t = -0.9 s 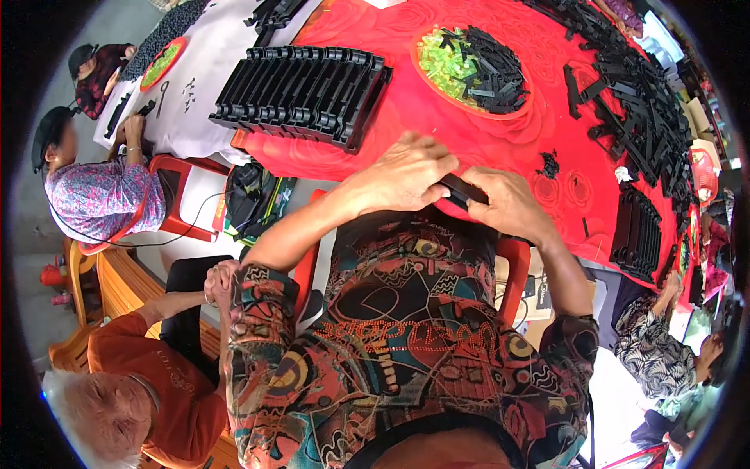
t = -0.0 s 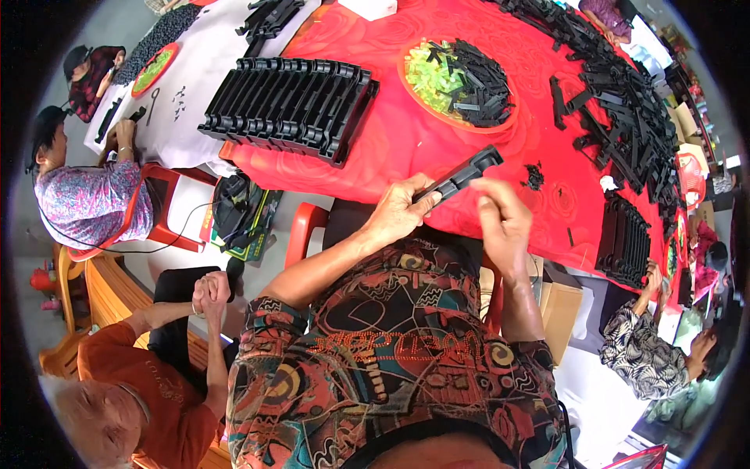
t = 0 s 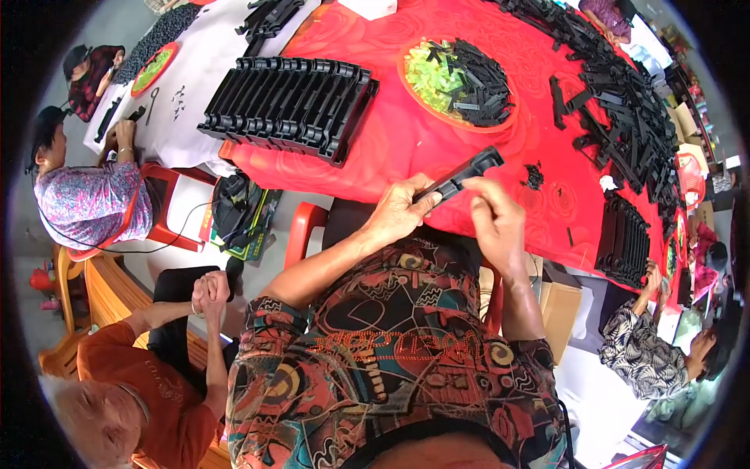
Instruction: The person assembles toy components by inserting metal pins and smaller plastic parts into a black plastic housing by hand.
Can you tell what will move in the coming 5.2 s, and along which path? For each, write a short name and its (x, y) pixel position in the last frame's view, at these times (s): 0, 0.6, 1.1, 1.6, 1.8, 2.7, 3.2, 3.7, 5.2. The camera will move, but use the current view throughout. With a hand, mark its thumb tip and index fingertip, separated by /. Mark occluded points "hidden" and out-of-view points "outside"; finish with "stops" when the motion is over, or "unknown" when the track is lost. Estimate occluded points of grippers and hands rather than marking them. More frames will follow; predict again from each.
long black plastic housing: (459, 178) (456, 177) (450, 184) (452, 189) (451, 192) (454, 191) (459, 183) (455, 189) (406, 182)
left hand: (438, 197)/(434, 200) (438, 195)/(428, 203) (438, 199)/(427, 205) (443, 204)/(431, 211) (443, 205)/(431, 213) (447, 202)/(433, 215) (445, 193)/(444, 200) (437, 204)/(436, 205) (399, 200)/(391, 213)
right hand: (480, 200)/(475, 187) (538, 155)/(530, 145) (490, 147)/(478, 144) (489, 136)/(477, 138) (485, 145)/(475, 146) (461, 172)/(480, 162) (472, 159)/(482, 150) (471, 166)/(482, 152) (438, 132)/(422, 139)

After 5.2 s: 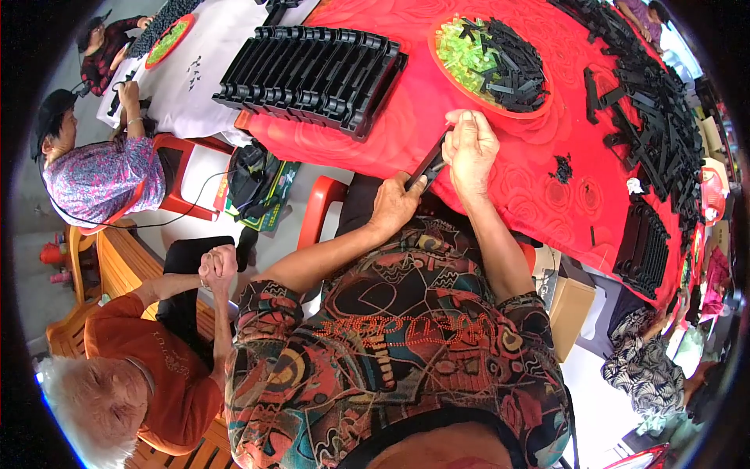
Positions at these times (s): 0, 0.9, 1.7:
right hand: (469, 113)/(452, 119) (458, 108)/(444, 116) (451, 102)/(439, 109)

